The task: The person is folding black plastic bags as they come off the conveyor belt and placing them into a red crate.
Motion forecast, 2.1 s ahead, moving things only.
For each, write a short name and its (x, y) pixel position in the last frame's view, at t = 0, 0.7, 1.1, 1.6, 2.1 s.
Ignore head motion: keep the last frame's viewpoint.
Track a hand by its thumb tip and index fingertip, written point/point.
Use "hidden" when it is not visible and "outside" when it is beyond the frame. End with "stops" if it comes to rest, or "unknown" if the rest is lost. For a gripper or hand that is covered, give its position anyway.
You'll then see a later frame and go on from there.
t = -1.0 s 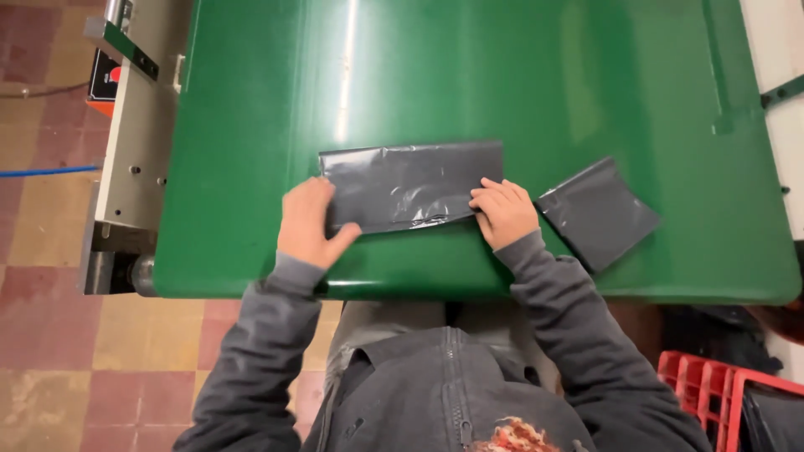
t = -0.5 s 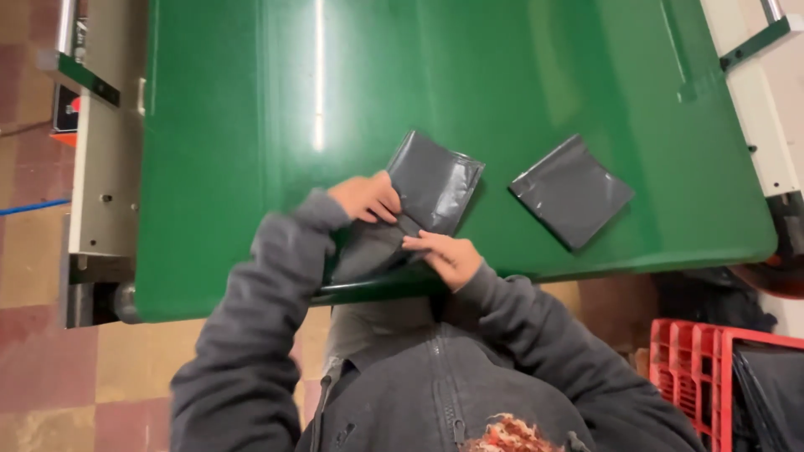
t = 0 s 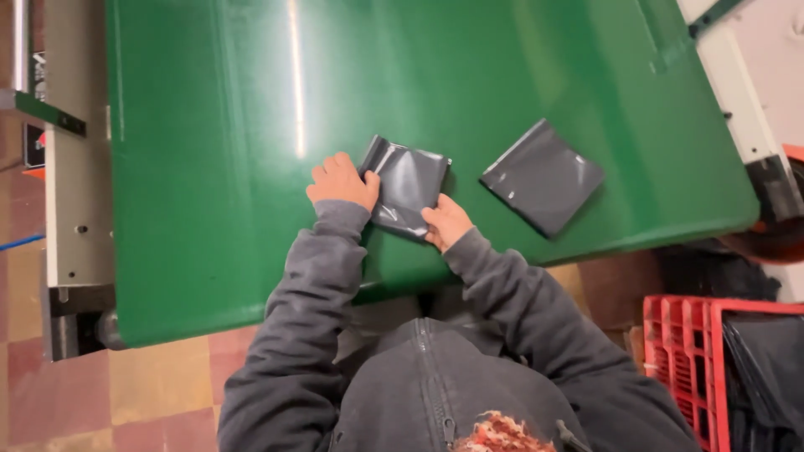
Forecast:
black plastic bag: (407, 188) (553, 170) (567, 216) outside outside
left hand: (372, 173)/(348, 170) (540, 148)/(513, 132) (578, 210)/(584, 195) (546, 242)/(552, 228) unknown
right hand: (427, 209)/(420, 198) (580, 168)/(628, 144) (608, 211)/(632, 173) outside outside

